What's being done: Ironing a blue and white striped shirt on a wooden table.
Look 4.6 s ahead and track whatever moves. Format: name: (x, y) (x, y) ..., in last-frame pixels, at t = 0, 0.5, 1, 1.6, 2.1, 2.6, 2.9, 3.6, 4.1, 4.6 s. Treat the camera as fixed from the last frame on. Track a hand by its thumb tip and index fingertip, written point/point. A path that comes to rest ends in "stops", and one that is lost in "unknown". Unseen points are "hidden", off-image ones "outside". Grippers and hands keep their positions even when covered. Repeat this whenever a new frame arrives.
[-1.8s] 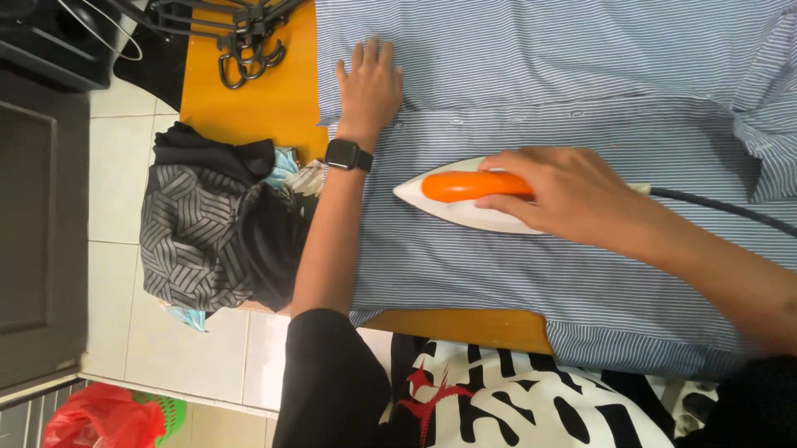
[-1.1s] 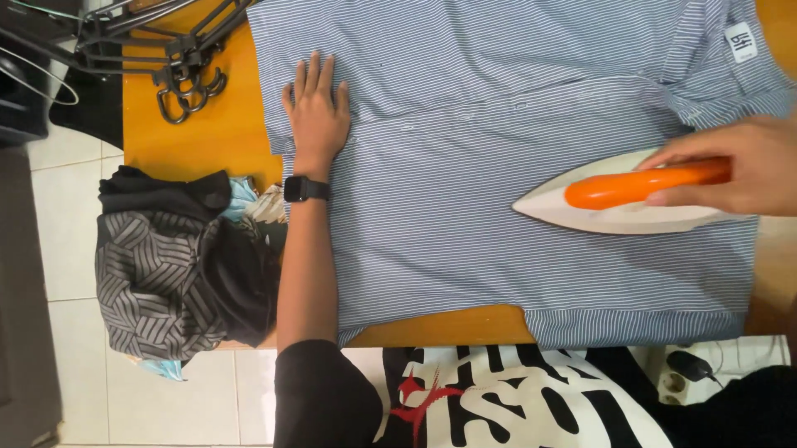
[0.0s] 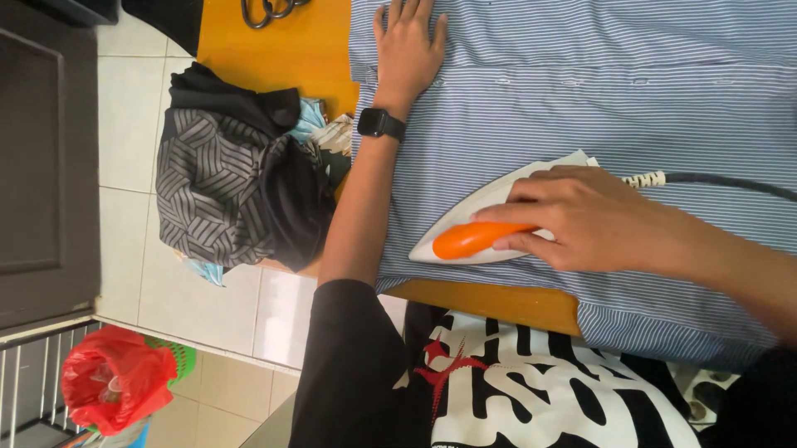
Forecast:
white iron with orange handle: (504, 221) (684, 233) (712, 231) (650, 223) (490, 174) (748, 175) outside (523, 149) (673, 163) outside
left hand: (443, 19)/outside (443, 16)/outside (444, 16)/outside (436, 8)/outside (430, 11)/outside stops
right hand: (507, 238)/(476, 209) (721, 263)/(685, 231) (759, 265)/(735, 238) (675, 255)/(656, 228) (476, 177)/(477, 168) (757, 140)/(782, 169) outside (506, 153)/(506, 120) (713, 126)/(745, 173) outside

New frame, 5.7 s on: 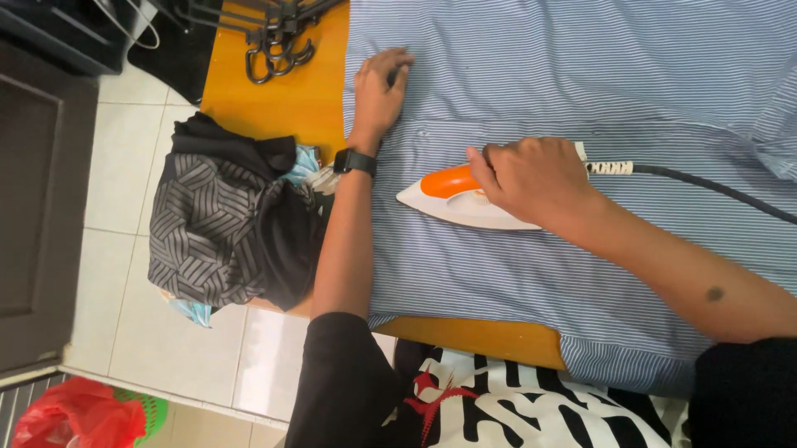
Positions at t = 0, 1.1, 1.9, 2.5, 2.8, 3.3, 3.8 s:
white iron with orange handle: (488, 190) (704, 221) (704, 221) (705, 219) (659, 216) (507, 207) (570, 216)
right hand: (476, 155)/(508, 180) (740, 187)/(742, 216) (736, 188)/(741, 214) (737, 185)/(740, 215) (666, 217)/(664, 200) (494, 209)/(469, 180) (565, 223)/(538, 192)

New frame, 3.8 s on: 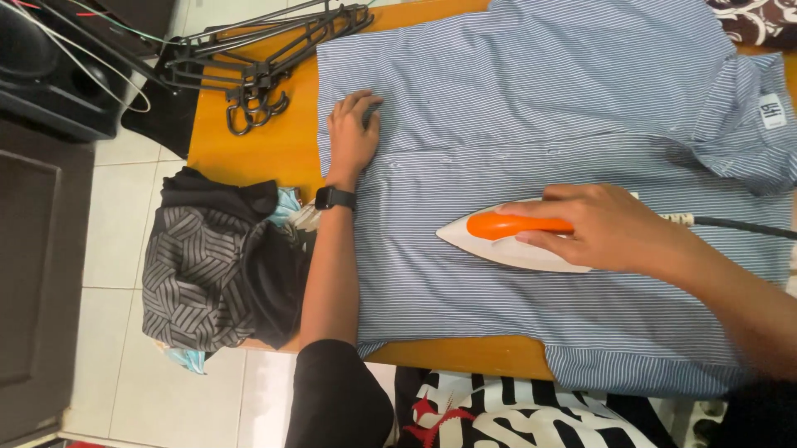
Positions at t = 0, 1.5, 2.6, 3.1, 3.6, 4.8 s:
white iron with orange handle: (530, 231) (442, 230) (705, 239) (492, 255) (479, 274) (563, 249)
right hand: (526, 238)/(499, 212) (431, 231)/(408, 209) (723, 255)/(701, 218) (487, 264)/(466, 234) (473, 295)/(442, 273) (566, 260)/(541, 230)

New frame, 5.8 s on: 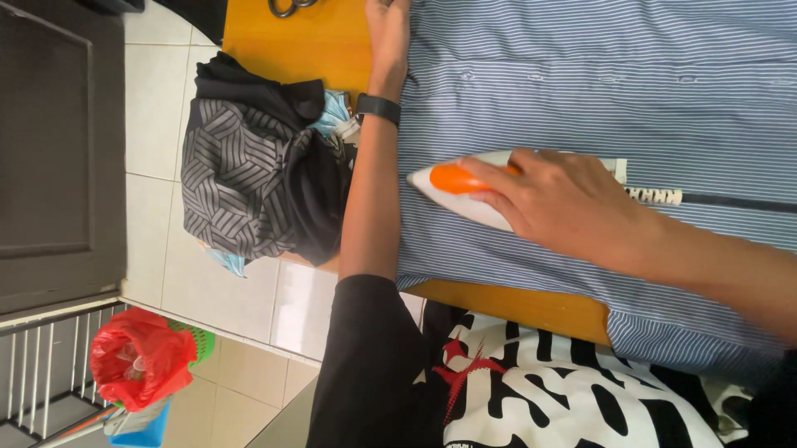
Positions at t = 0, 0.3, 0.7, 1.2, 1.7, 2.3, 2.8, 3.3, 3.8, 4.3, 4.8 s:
white iron with orange handle: (504, 185) (497, 172) (508, 150) (611, 173) outside (775, 166) (588, 160) (521, 148) (579, 191) outside outside
right hand: (480, 199)/(462, 159) (470, 181)/(455, 144) (480, 148)/(477, 111) (584, 172)/(579, 141) outside outside (573, 133)/(611, 139) (484, 130)/(533, 136) (547, 192)/(595, 192) outside outside

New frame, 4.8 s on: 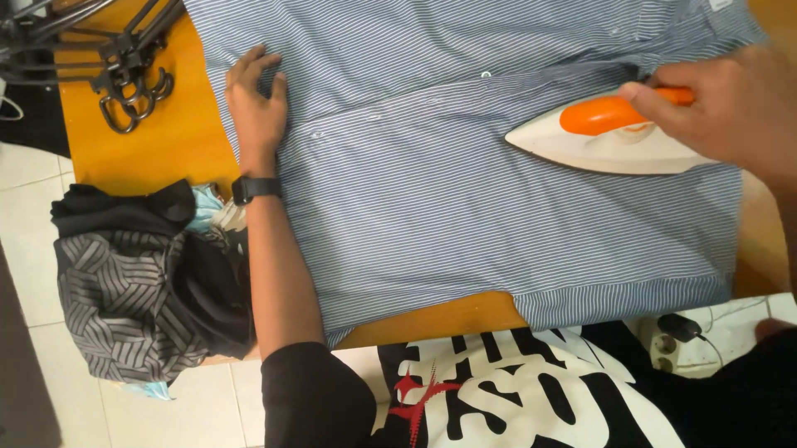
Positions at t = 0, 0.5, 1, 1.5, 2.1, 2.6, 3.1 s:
white iron with orange handle: (619, 128) (425, 161) (368, 179) (378, 220) (593, 146) (671, 104) (504, 137)
right hand: (630, 88)/(662, 101) (406, 164)/(422, 141) (332, 182)/(358, 151) (350, 240)/(364, 206) (582, 139)/(636, 131) (684, 60)/(737, 95) (477, 124)/(519, 125)

